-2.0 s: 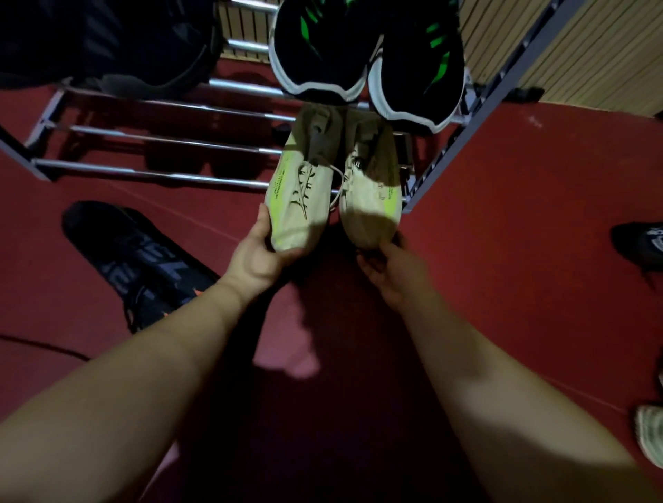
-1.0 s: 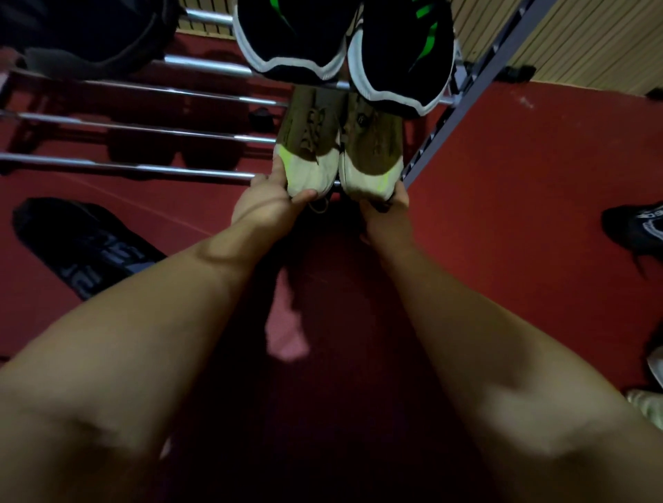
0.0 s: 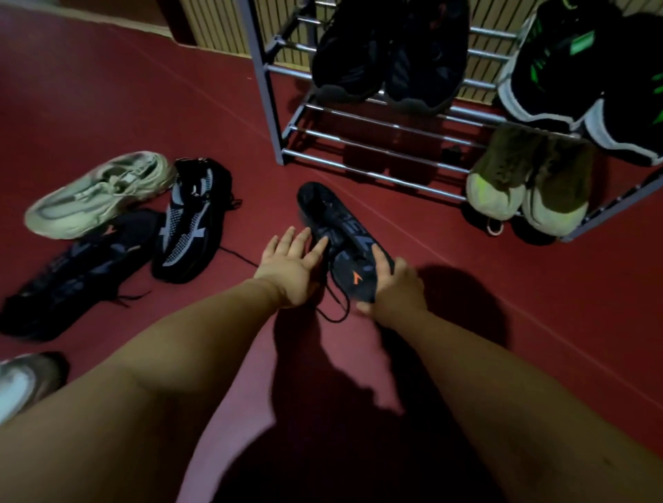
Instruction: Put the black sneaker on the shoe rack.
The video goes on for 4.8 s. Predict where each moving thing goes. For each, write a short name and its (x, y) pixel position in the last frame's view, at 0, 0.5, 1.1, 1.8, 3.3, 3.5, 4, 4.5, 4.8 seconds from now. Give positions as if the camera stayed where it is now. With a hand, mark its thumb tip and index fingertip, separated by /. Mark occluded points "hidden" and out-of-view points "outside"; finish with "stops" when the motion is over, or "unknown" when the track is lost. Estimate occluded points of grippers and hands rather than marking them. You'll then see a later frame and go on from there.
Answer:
black sneaker with orange marks: (344, 241) (454, 325) (422, 313) (422, 313) (422, 313) (422, 313) (447, 318) (435, 314) (431, 309)
black sneaker with orange marks: (81, 275) (81, 275) (81, 275) (81, 275) (74, 261) (105, 231) (374, 254) (344, 262) (307, 323)
left hand: (319, 280)/(324, 232) (401, 317)/(413, 235) (613, 360)/(621, 300) (313, 317)/(307, 258) (76, 278)/(40, 256) (99, 267)/(75, 223) (342, 276)/(338, 219) (312, 277)/(311, 220) (266, 294)/(312, 266)
right hand: (356, 301)/(376, 242) (479, 363)/(489, 292) outside (375, 312)/(367, 246) (260, 337)/(269, 282) (284, 317)/(292, 256) (462, 363)/(479, 282) (436, 355)/(449, 277) (433, 346)/(444, 276)

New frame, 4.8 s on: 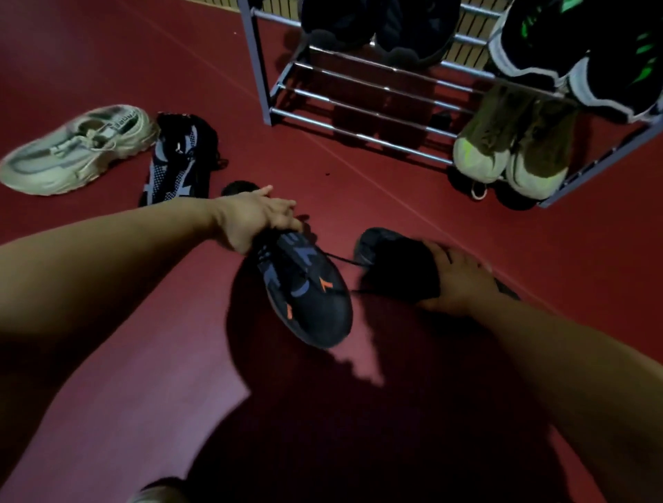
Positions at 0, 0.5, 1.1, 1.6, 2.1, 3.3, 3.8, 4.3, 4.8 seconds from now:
black sneaker with orange marks: (414, 268) (451, 311) (444, 298) (416, 207) (449, 158) (329, 160) (210, 280) (244, 265) (244, 265)
black sneaker with orange marks: (295, 275) (364, 274) (358, 292) (333, 278) (268, 258) (279, 292) stops
left hand: (254, 250)/(300, 225) (363, 231)/(397, 193) (356, 259)/(356, 236) (295, 209)/(288, 199) (293, 218)/(266, 197) (263, 171)/(274, 190) (196, 257)/(203, 249) (254, 245)/(221, 212) (247, 297)/(208, 230)
right hand: (415, 302)/(428, 237) (495, 331)/(505, 321) (407, 350)/(465, 299) (384, 275)/(448, 220) (392, 212)/(484, 154) (283, 227)/(358, 164) (245, 267)/(243, 226) (345, 243)/(344, 249) (234, 228)/(234, 202)

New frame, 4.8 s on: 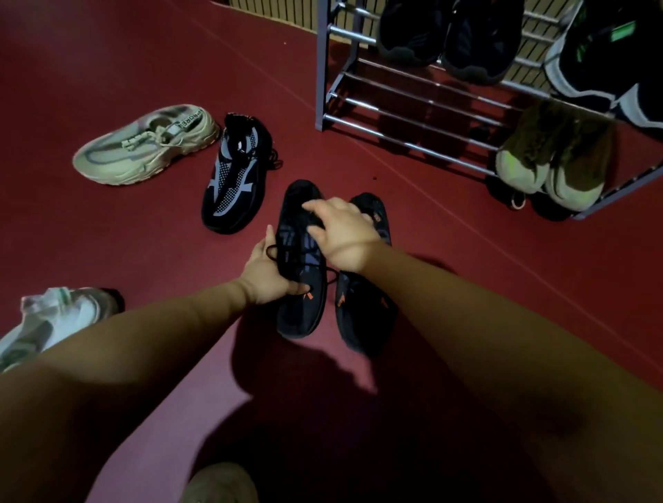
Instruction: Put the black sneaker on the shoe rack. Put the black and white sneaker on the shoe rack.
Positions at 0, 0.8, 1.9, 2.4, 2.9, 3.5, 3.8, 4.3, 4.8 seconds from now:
black sneaker with orange marks: (300, 259) (301, 250) (312, 165) outside outside outside outside outside outside
black sneaker with orange marks: (366, 285) (364, 250) (477, 174) outside outside outside outside outside hidden
left hand: (308, 288)/(270, 224) (322, 263)/(297, 219) (358, 220)/(317, 150) (535, 38)/outside outside outside outside outside (365, 168)/(329, 114)
right hand: (309, 222)/(306, 199) (337, 297)/(367, 239) (427, 243)/(458, 176) (618, 97)/outside outside outside outside outside (385, 195)/(384, 137)

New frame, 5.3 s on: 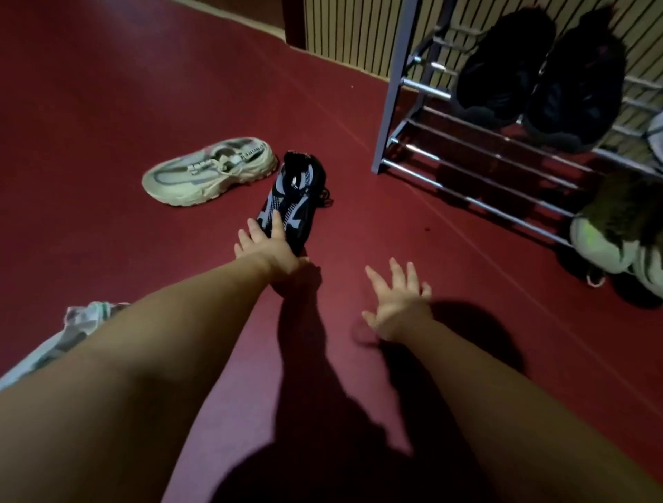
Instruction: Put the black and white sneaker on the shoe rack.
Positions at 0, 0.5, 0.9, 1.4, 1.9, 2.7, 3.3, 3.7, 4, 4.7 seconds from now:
black and white mesh sneaker: (292, 202) (295, 200) (400, 260) (466, 297) stops
left hand: (308, 257)/(273, 209) (308, 250)/(276, 201) (397, 317)/(388, 262) (467, 355)/(466, 291) (627, 390)/(613, 314) outside outside outside outside (623, 406)/(638, 340)
right hand: (362, 308)/(367, 262) (385, 338)/(389, 298) (458, 365)/(478, 322) (544, 413)/(575, 370) outside outside outside outside outside outside

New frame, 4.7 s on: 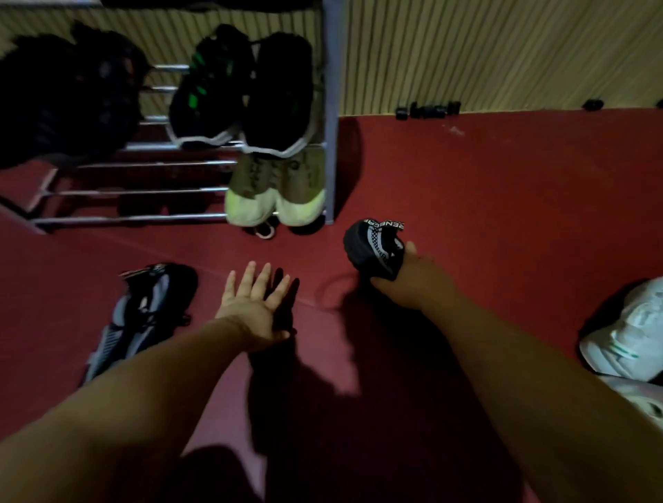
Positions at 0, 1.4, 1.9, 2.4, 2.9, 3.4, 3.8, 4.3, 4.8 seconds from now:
black and white mesh sneaker: (140, 316) (171, 283) (307, 336) (259, 344) (256, 340) (261, 325) (244, 310) (174, 251) (186, 201)
black and white mesh sneaker: (381, 252) (206, 375) (206, 343) (198, 344) (188, 337) (181, 333) (151, 334) (84, 260) (137, 207)
left hand: (290, 327)/(286, 269) (203, 338)/(135, 286) (253, 373)/(211, 317) (225, 408)/(184, 337) (211, 402)/(170, 329) (200, 395)/(168, 327) (142, 391)/(143, 318) (99, 310)/(83, 255) (158, 244)/(124, 201)
right hand: (371, 278)/(406, 240) (269, 305)/(303, 289) (299, 346)/(331, 310) (258, 372)/(278, 302) (217, 420)/(265, 332) (241, 405)/(280, 329) (224, 372)/(259, 316) (144, 311)/(205, 255) (168, 251)/(202, 208)

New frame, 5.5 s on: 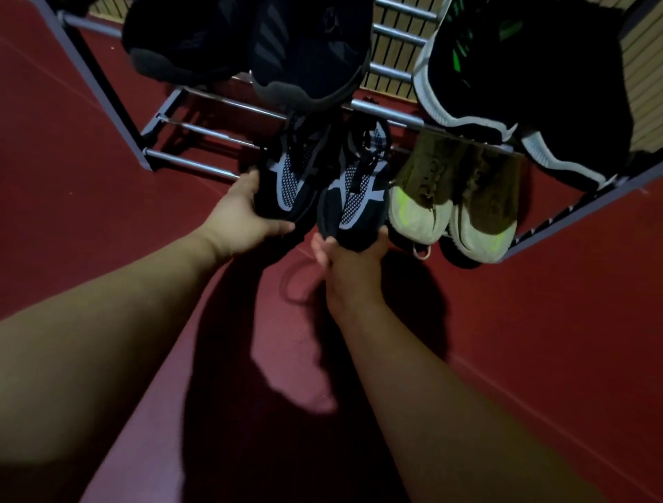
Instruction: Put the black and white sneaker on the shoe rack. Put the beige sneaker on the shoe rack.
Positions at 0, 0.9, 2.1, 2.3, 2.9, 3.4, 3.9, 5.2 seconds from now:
chunky beige sneaker with lettered tongue: outside outside outside outside outside (287, 494) hidden (360, 404)
left hand: (298, 227)/(277, 178) (75, 342)/(57, 274) outside outside (147, 383)/(99, 286) (357, 387)/(327, 300) (607, 451)/(607, 344) (536, 419)/(534, 337)
right hand: (323, 244)/(373, 219) (148, 317)/(187, 260) (14, 347)/(57, 267) (16, 348)/(57, 265) (224, 341)/(247, 260) (432, 418)/(464, 331) outside (590, 483)/(603, 392)

